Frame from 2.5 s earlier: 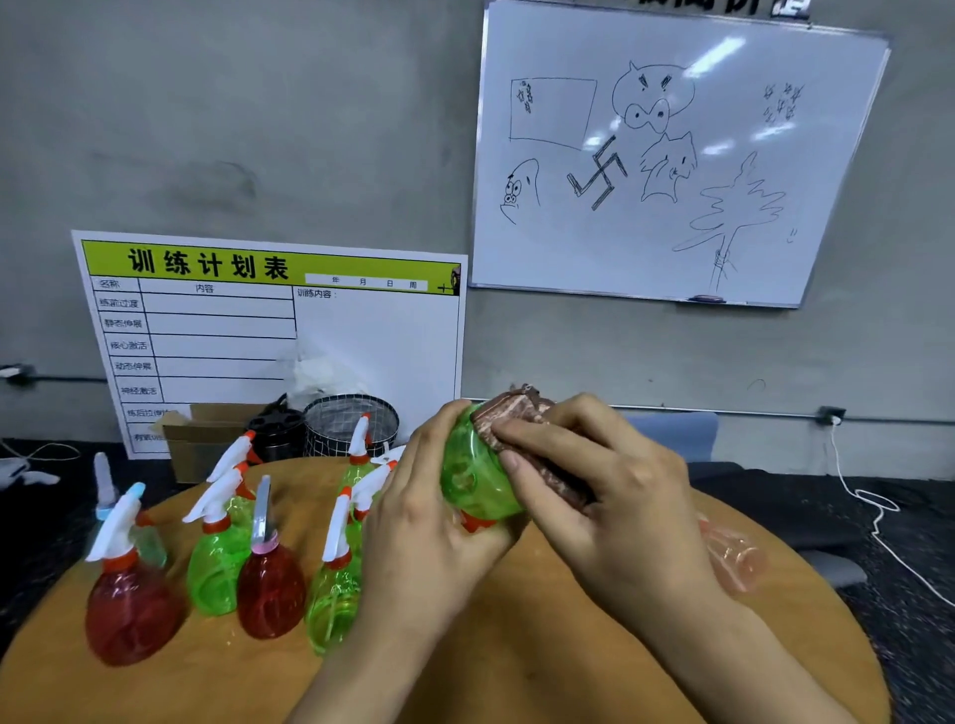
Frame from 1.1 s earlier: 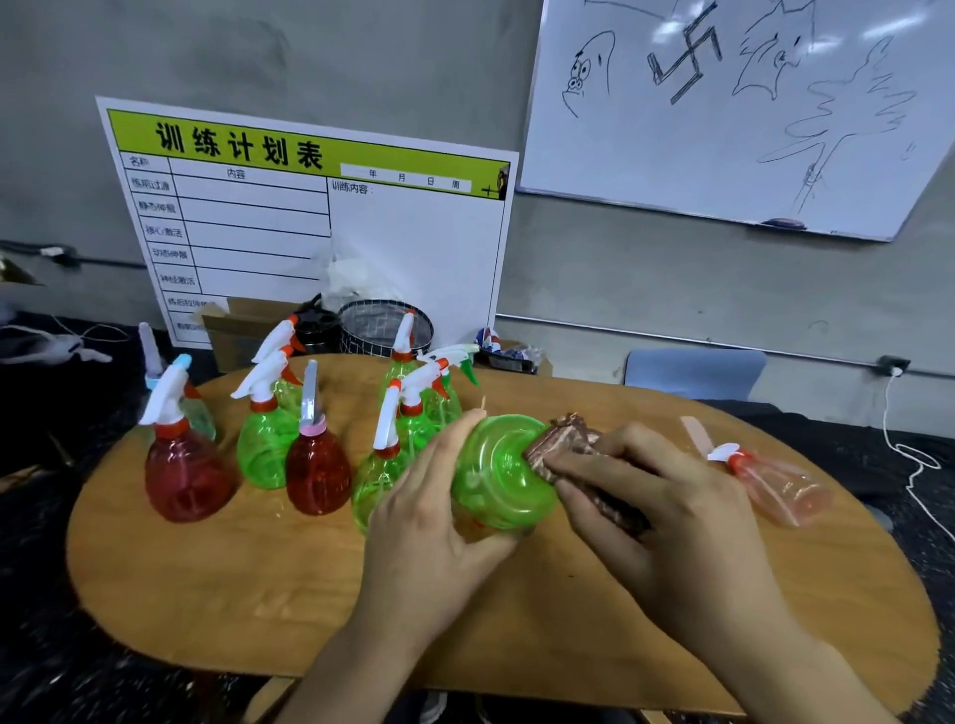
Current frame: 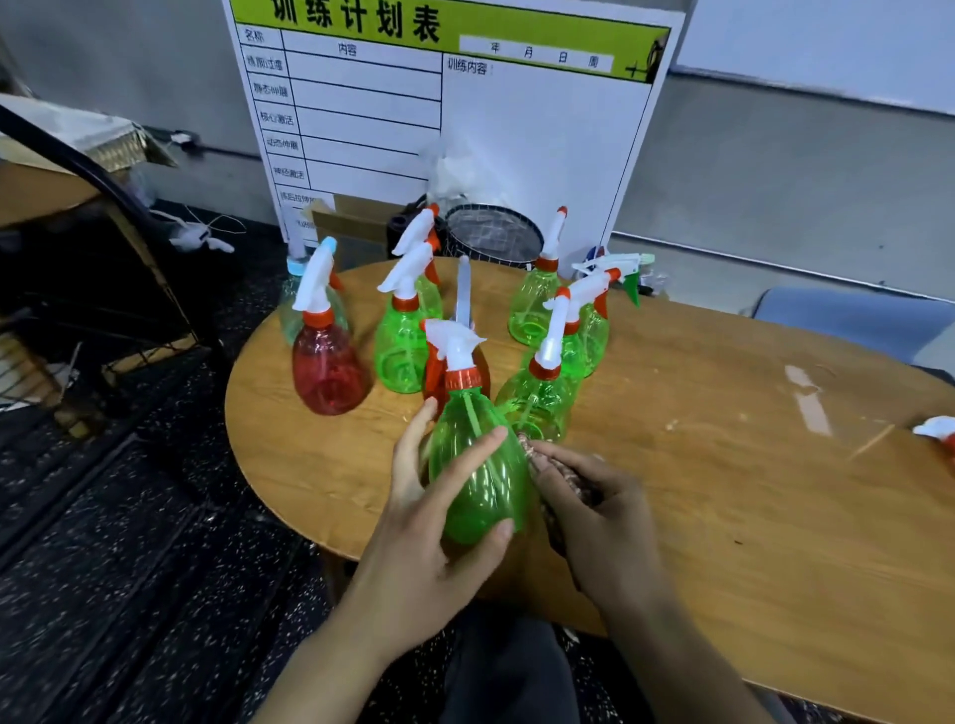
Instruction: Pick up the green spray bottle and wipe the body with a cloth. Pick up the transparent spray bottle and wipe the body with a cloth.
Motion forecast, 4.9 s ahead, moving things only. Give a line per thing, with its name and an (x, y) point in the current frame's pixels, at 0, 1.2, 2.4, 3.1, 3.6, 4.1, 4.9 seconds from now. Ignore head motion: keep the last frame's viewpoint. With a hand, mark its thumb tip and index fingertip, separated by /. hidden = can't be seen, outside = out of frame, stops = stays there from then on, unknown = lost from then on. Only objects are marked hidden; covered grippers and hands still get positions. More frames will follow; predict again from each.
green spray bottle: (473, 455) (483, 423) hidden hidden (486, 420) stops
transparent pinkish spray bottle: outside outside outside (871, 442) (851, 371) (931, 184) (908, 170)
brown striped cloth: (560, 481) (630, 461) outside outside outside outside outside
left hand: (511, 524)/(510, 434) (556, 509)/(542, 414) outside outside (934, 372)/(953, 320) outside outside
right hand: (538, 465)/(529, 442) (604, 435)/(599, 419) outside outside outside outside outside

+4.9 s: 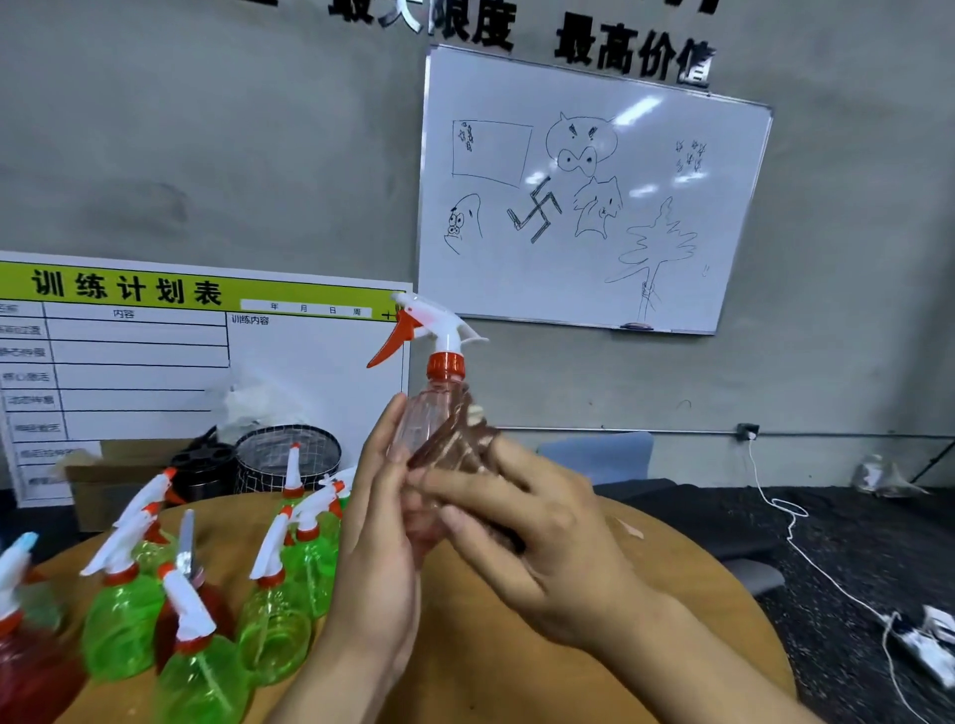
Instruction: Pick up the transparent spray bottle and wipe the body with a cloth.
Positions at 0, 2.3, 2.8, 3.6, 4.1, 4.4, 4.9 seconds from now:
transparent pinkish spray bottle: (430, 425) hidden hidden (441, 655) (441, 665) (426, 656) (447, 661)
brown striped cloth: (460, 451) hidden hidden (439, 649) (475, 623) (426, 698) (478, 670)

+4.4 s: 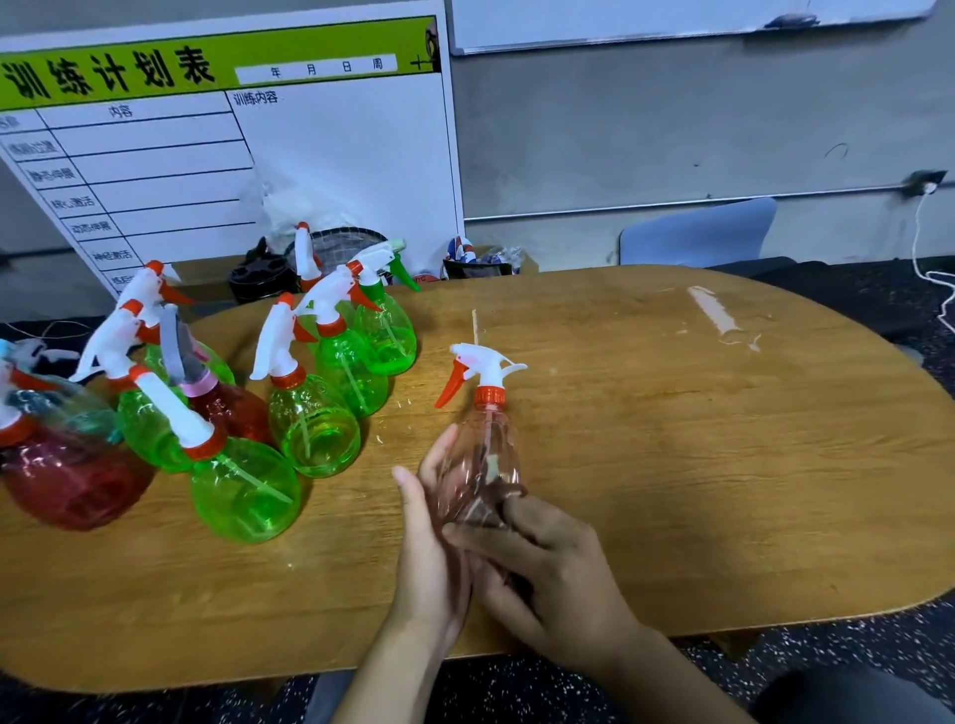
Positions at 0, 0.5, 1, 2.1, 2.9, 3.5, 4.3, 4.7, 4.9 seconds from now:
transparent pinkish spray bottle: (480, 463) (508, 471) (497, 476) (501, 477) (497, 473) (512, 478) (500, 474) (498, 477) (501, 467)
brown striped cloth: (486, 505) (553, 473) (521, 435) (549, 463) (568, 479) (577, 460) (535, 461) (516, 454) (509, 500)
left hand: (409, 463)/(462, 431) (496, 477)/(475, 423) (483, 479)/(477, 426) (470, 478)/(477, 428) (499, 468)/(471, 423) (477, 468)/(480, 423) stops
right hand: (478, 551)/(456, 521) (561, 445)/(551, 422) (514, 460)/(497, 429) (537, 493)/(525, 444) (566, 476)/(552, 449) (567, 453)/(556, 426) (534, 499)/(514, 463) (513, 481)/(490, 453) (498, 547)/(476, 512)

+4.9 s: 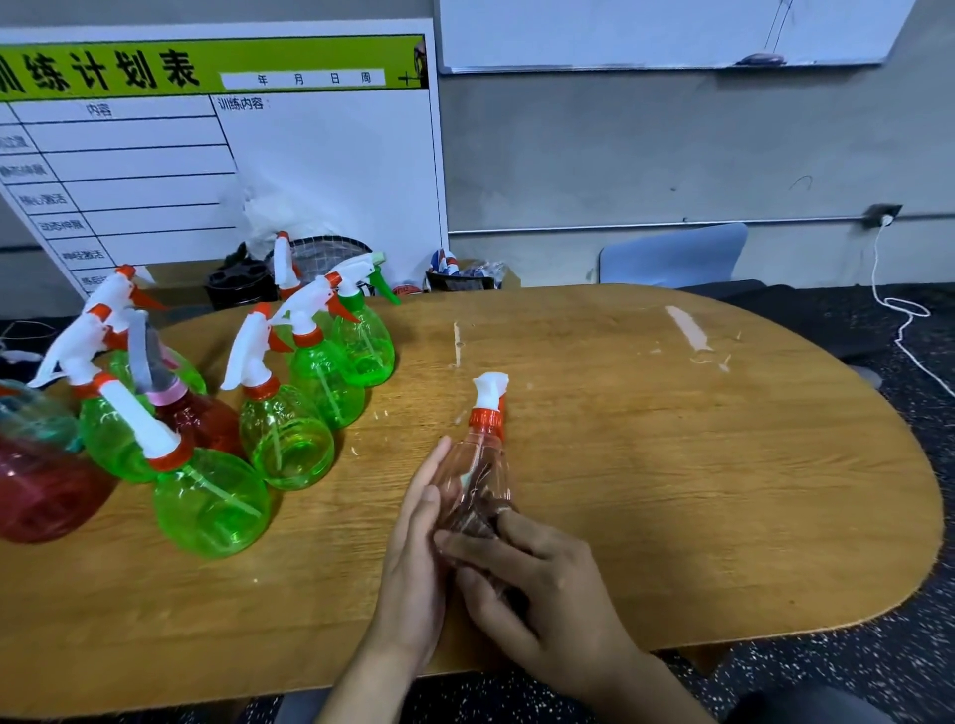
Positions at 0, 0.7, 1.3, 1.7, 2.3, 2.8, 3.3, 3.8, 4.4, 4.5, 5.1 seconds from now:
transparent pinkish spray bottle: (475, 482) (475, 484) (465, 488) (475, 486) (478, 488) (464, 490) (484, 499) (470, 486) (467, 482) (463, 480) (478, 481)
brown striped cloth: (480, 515) (486, 506) (506, 482) (528, 486) (530, 470) (498, 494) (531, 437) (502, 484) (492, 501) (495, 497) (529, 497)
left hand: (445, 484)/(454, 439) (446, 489)/(459, 441) (482, 495)/(448, 438) (455, 481)/(438, 434) (480, 495)/(451, 435) (451, 477)/(446, 436) (474, 485)/(460, 439) (461, 483)/(458, 438) (458, 482)/(457, 437) (468, 484)/(451, 434) (453, 475)/(444, 431)
right hand: (468, 562)/(448, 527) (467, 552)/(452, 514) (497, 508)/(483, 473) (522, 484)/(519, 445) (523, 462)/(515, 419) (486, 522)/(476, 474) (521, 454)/(500, 419) (505, 525)/(489, 483) (486, 542)/(471, 501) (495, 536)/(479, 498) (535, 478)/(524, 455)

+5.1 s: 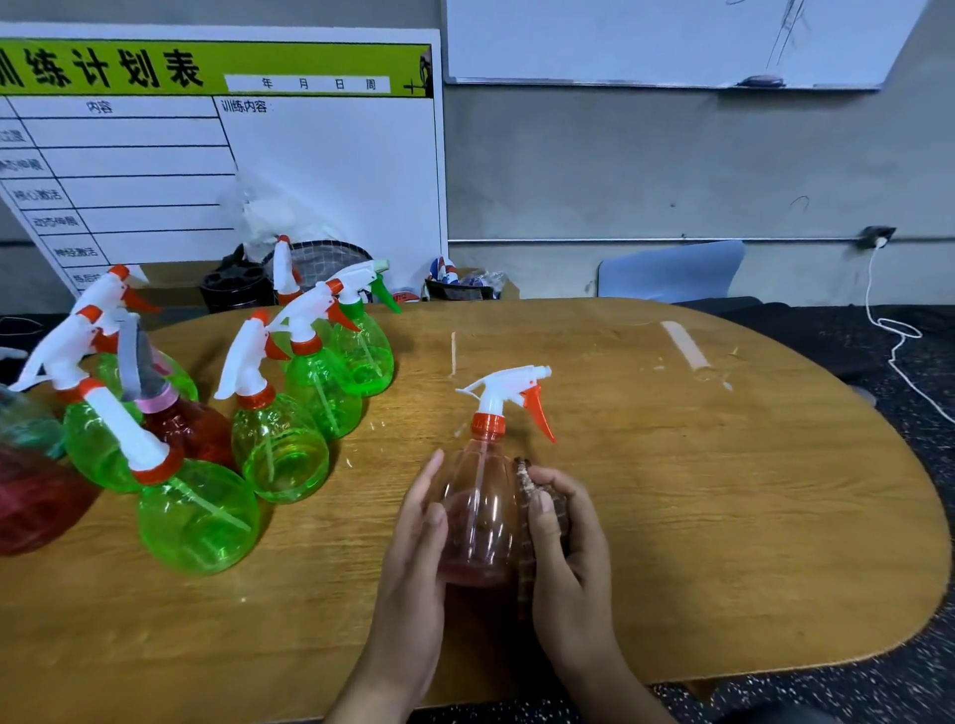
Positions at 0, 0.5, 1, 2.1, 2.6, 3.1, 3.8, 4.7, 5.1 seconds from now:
transparent pinkish spray bottle: (480, 502) (483, 503) (462, 489) (480, 507) (471, 502) (488, 500) (484, 509) (474, 507) (482, 508)
brown striped cloth: (533, 519) (543, 493) (474, 542) (529, 470) (545, 510) (544, 531) (518, 464) (518, 492) (542, 489)
left hand: (454, 495)/(446, 448) (503, 534)/(457, 450) (447, 499)/(443, 446) (462, 502)/(456, 452) (494, 532)/(443, 455) (463, 501)/(452, 453) (472, 504)/(456, 451) (453, 504)/(452, 450) (454, 500)/(454, 449)
right hand: (541, 500)/(528, 474) (549, 492)/(536, 462) (459, 590)/(446, 540) (510, 479)/(493, 441) (538, 516)/(533, 467) (554, 496)/(532, 470) (527, 468)/(508, 437) (496, 498)/(494, 449) (533, 512)/(529, 459)

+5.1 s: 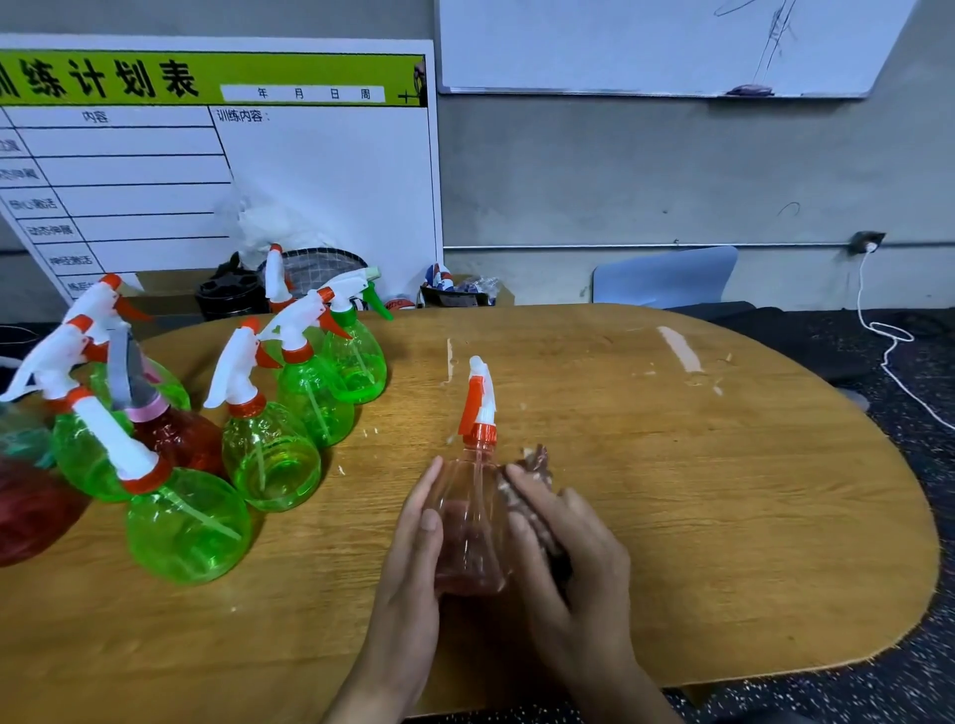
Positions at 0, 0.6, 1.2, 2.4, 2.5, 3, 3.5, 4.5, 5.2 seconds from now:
transparent pinkish spray bottle: (472, 515) (461, 503) (458, 501) (480, 517) (472, 516) (460, 495) (455, 500) (461, 500) (457, 449)
brown striped cloth: (530, 496) (481, 529) (484, 501) (539, 489) (529, 490) (479, 531) (483, 503) (486, 529) (520, 460)
left hand: (443, 507)/(444, 456) (435, 501)/(439, 455) (434, 509)/(443, 458) (444, 514)/(458, 464) (444, 511)/(455, 465) (462, 520)/(445, 457) (442, 517)/(445, 462) (453, 507)/(451, 463) (485, 474)/(439, 403)
right hand: (520, 518)/(516, 465) (455, 586)/(446, 530) (470, 540)/(461, 496) (525, 478)/(517, 441) (513, 480)/(501, 448) (459, 579)/(453, 534) (466, 547)/(459, 501) (471, 570)/(463, 525) (502, 463)/(503, 412)

